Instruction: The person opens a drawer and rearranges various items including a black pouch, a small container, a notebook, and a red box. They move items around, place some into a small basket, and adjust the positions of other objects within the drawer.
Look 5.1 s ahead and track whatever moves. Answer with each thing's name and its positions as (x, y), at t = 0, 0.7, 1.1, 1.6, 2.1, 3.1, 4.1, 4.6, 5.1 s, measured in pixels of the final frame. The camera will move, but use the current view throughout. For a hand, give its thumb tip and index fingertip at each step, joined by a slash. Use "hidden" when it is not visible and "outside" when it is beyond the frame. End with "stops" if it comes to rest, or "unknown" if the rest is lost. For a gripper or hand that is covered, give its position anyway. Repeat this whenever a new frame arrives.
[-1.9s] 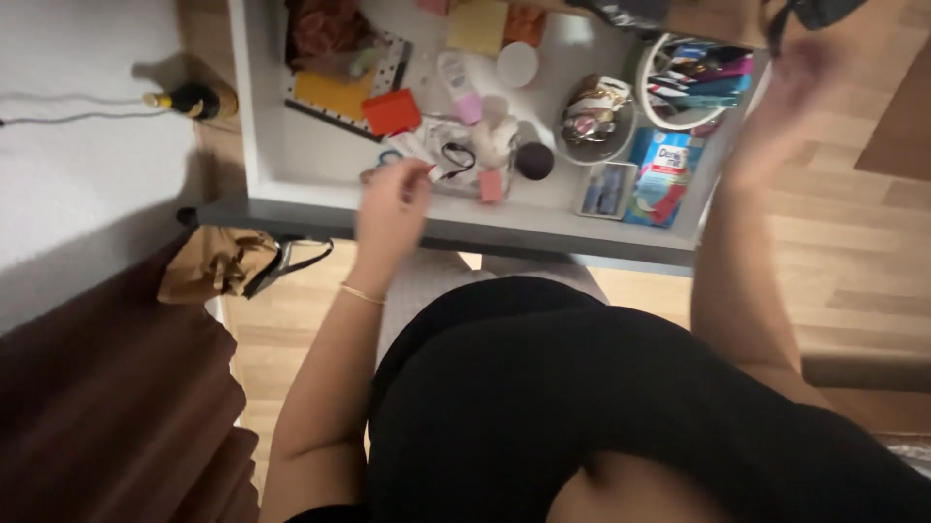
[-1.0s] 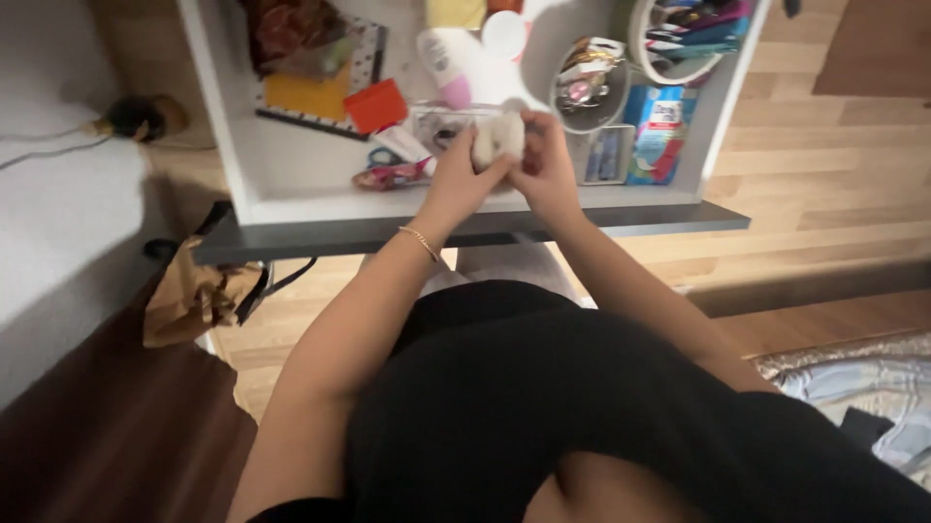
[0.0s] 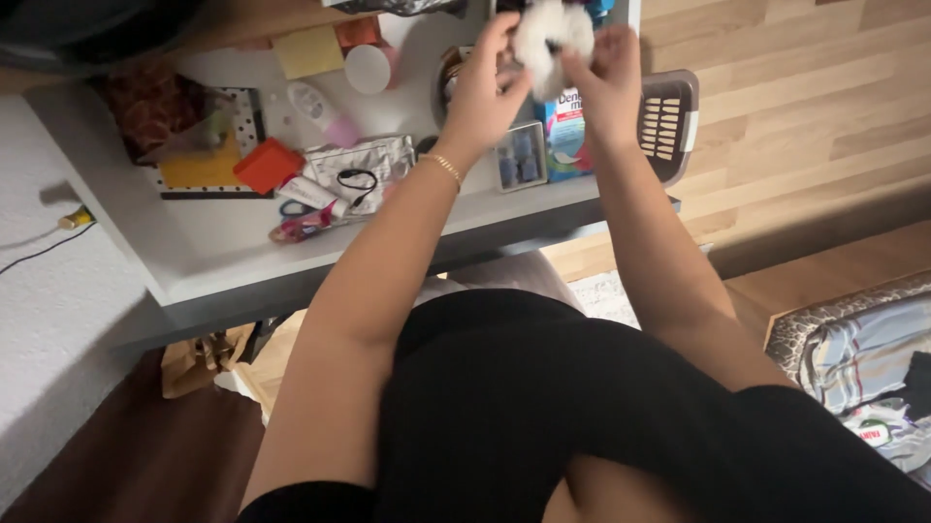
white fluffy scrunchie: (551, 41) (536, 29) stops
short black USB cable: (356, 183) (356, 183) (356, 183) (356, 183) (348, 192) (305, 240) (424, 221) (384, 466) (320, 487)
teal lint remover: hidden hidden hidden hidden hidden outside (71, 186) (131, 367) outside
left hand: (525, 77)/(517, 22) (520, 70)/(532, 53) (509, 138)/(518, 115) (266, 242)/(258, 226) (266, 253)/(258, 235) (261, 223)/(284, 241) (61, 225)/(63, 124) outside/(61, 299) (292, 454)/(82, 508)
right hand: (563, 57)/(587, 46) (559, 64)/(550, 44) (542, 102)/(533, 82) (381, 199)/(361, 173) (352, 199)/(357, 184) (327, 233)/(321, 229) (412, 183)/(393, 162) (354, 471)/(347, 466) outside/(331, 482)

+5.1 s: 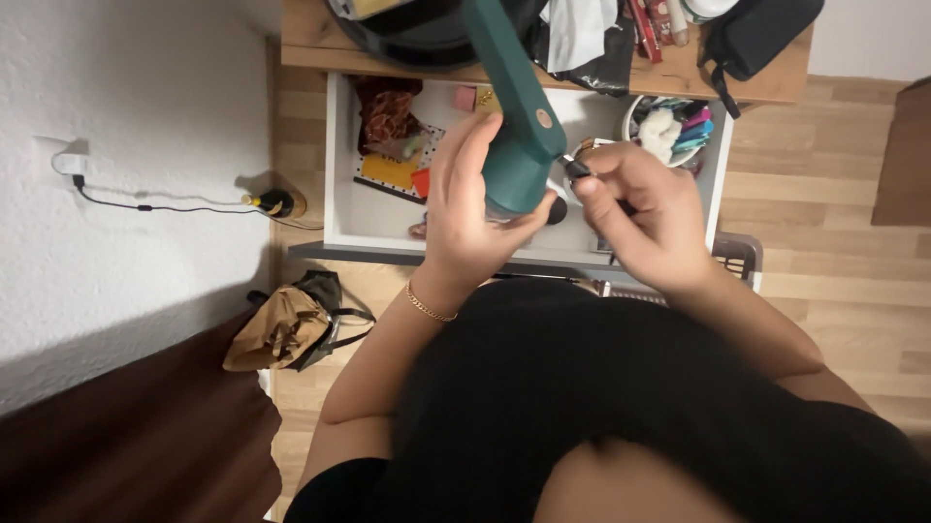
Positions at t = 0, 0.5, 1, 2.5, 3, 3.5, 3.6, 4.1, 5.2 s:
short black USB cable: (582, 177) (570, 167) (562, 171) (587, 170) (598, 228) (577, 217) (562, 220) (599, 212) (638, 133)
teal lint remover: (521, 119) (513, 118) (517, 112) (524, 48) hidden hidden hidden hidden hidden
left hand: (549, 185)/(495, 121) (543, 171)/(492, 126) (542, 167)/(496, 128) (530, 99)/(528, 45) unknown
right hand: (588, 183)/(587, 179) (576, 170)/(580, 209) (566, 174)/(573, 223) (595, 140)/(579, 149) (590, 241)/(585, 212) (583, 228)/(571, 215) (569, 232)/(562, 224) (598, 202)/(602, 191) (638, 154)/(633, 139)

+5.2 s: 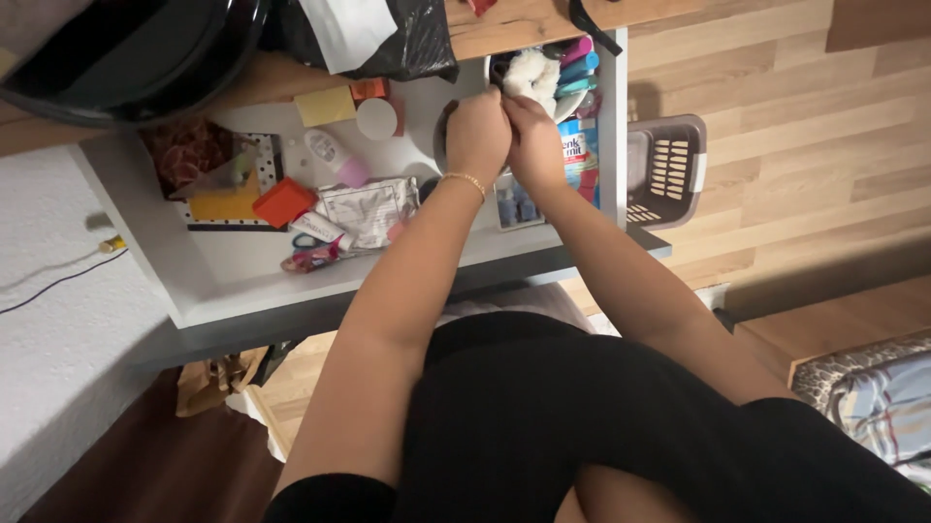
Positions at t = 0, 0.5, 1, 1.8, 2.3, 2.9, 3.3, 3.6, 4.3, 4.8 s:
burgundy gold-patterned gift bag: (189, 154) (189, 154) (189, 154) (189, 154) (189, 154) (189, 154) (162, 133) (178, 138) (247, 315) (312, 283)
left hand: (493, 107)/(498, 115) (489, 108)/(493, 109) (490, 107)/(502, 69) (490, 145)/(502, 114) (323, 237)/(321, 218) (178, 319)/(176, 299) (160, 319)/(160, 300) (158, 306)/(141, 279) (260, 362)/(215, 300) (233, 337)/(204, 323)
right hand: (504, 123)/(493, 103) (510, 105)/(509, 106) (505, 98)/(497, 91) (506, 96)/(507, 94) (366, 176)/(352, 159) (236, 215)/(265, 224) (151, 174)/(181, 163) (182, 187)/(195, 164) (255, 322)/(226, 308) (369, 269)/(379, 256)

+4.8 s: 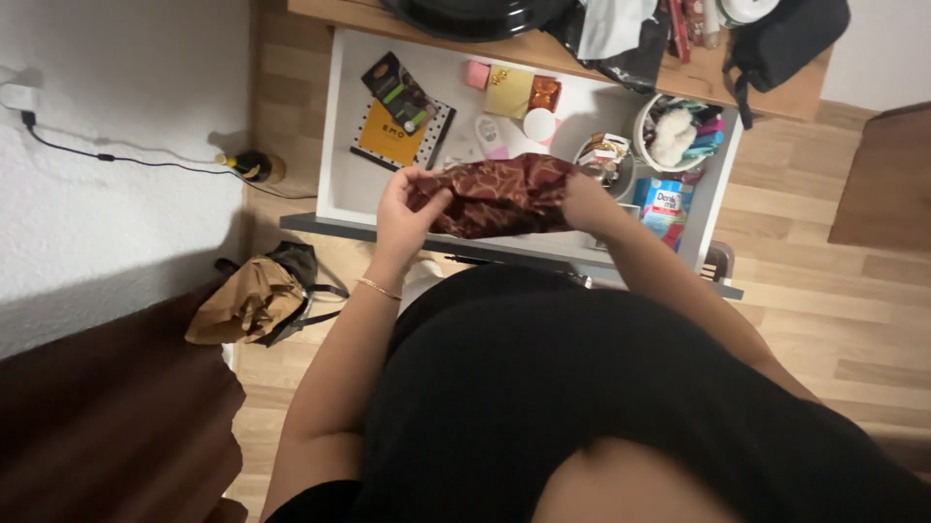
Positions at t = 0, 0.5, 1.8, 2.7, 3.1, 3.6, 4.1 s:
burgundy gold-patterned gift bag: (495, 196) (499, 187) (465, 183) (469, 165) (469, 165) (469, 165) (500, 186)
small red jewelry box: hidden hidden (545, 186) (525, 200) (506, 191) (496, 188) (540, 155)
left hand: (451, 195)/(430, 178) (422, 167)/(429, 171) (504, 162)/(525, 169) (507, 179)/(545, 198) (482, 165)/(516, 182) (510, 206)/(482, 160) (486, 188)/(494, 177)
right hand: (542, 202)/(549, 198) (533, 202)/(522, 178) (554, 191)/(556, 160) (576, 152)/(573, 172) (541, 192)/(542, 154) (496, 225)/(493, 164) (530, 154)/(549, 148)

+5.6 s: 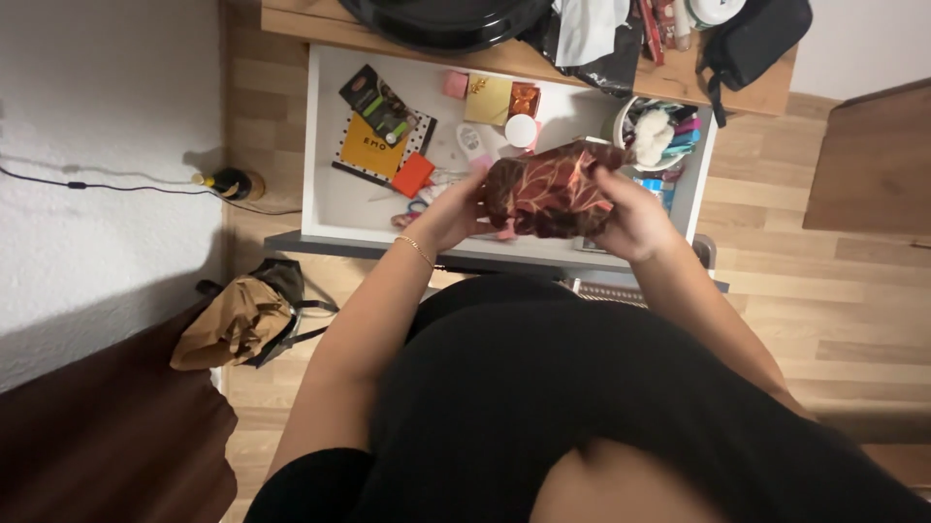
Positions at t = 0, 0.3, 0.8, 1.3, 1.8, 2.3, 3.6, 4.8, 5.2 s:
burgundy gold-patterned gift bag: (550, 190) (537, 192) (545, 226) (521, 213) (478, 207) (491, 187) stops
small blue jewelry box: hidden hidden hidden hidden (588, 183) (541, 209) (557, 227) (514, 213) (487, 216)
left hand: (487, 162)/(506, 169) (460, 167)/(456, 148) (487, 194)/(478, 185) (447, 176)/(447, 174) (430, 191)/(415, 174) (516, 199)/(534, 183) (531, 203)/(548, 186) (491, 199)/(509, 186) (510, 218)/(489, 200)
right hand: (600, 168)/(576, 172) (620, 223)/(587, 205) (563, 219)/(545, 207) (527, 232)/(522, 204) (576, 217)/(600, 176) (534, 244)/(536, 180) (545, 253)/(553, 198) (508, 240)/(516, 181) (487, 246)/(488, 189)

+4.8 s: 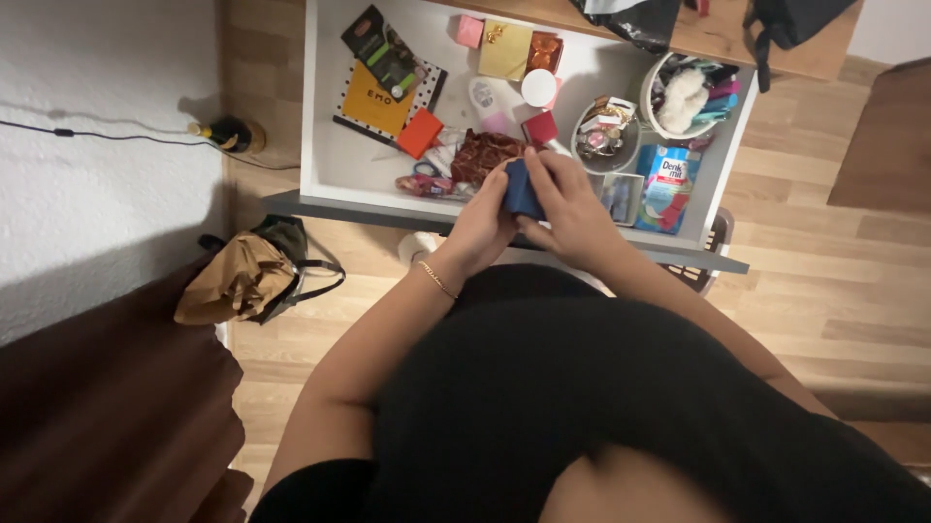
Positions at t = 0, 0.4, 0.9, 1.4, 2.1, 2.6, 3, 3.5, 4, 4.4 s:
burgundy gold-patterned gift bag: (489, 157) (489, 157) (511, 170) (579, 153) (590, 158) (624, 188) (730, 126) (844, 35) outside outside
small blue jewelry box: (524, 189) (493, 190) (450, 131) (475, 132) (483, 137) (483, 137) (483, 137) hidden hidden hidden
left hand: (500, 171)/(519, 157) (519, 194)/(497, 172) (457, 138)/(432, 125) (489, 148)/(477, 108) (556, 174)/(550, 162) (643, 147)/(635, 122) (696, 168)/(758, 60) (838, 91)/outside outside outside
right hand: (515, 219)/(527, 154) (492, 222)/(496, 160) (543, 184)/(577, 156) (596, 190)/(602, 174) (658, 178)/(700, 126) (618, 188)/(649, 139) (699, 132)/(710, 116) (831, 32)/(867, 17) outside outside

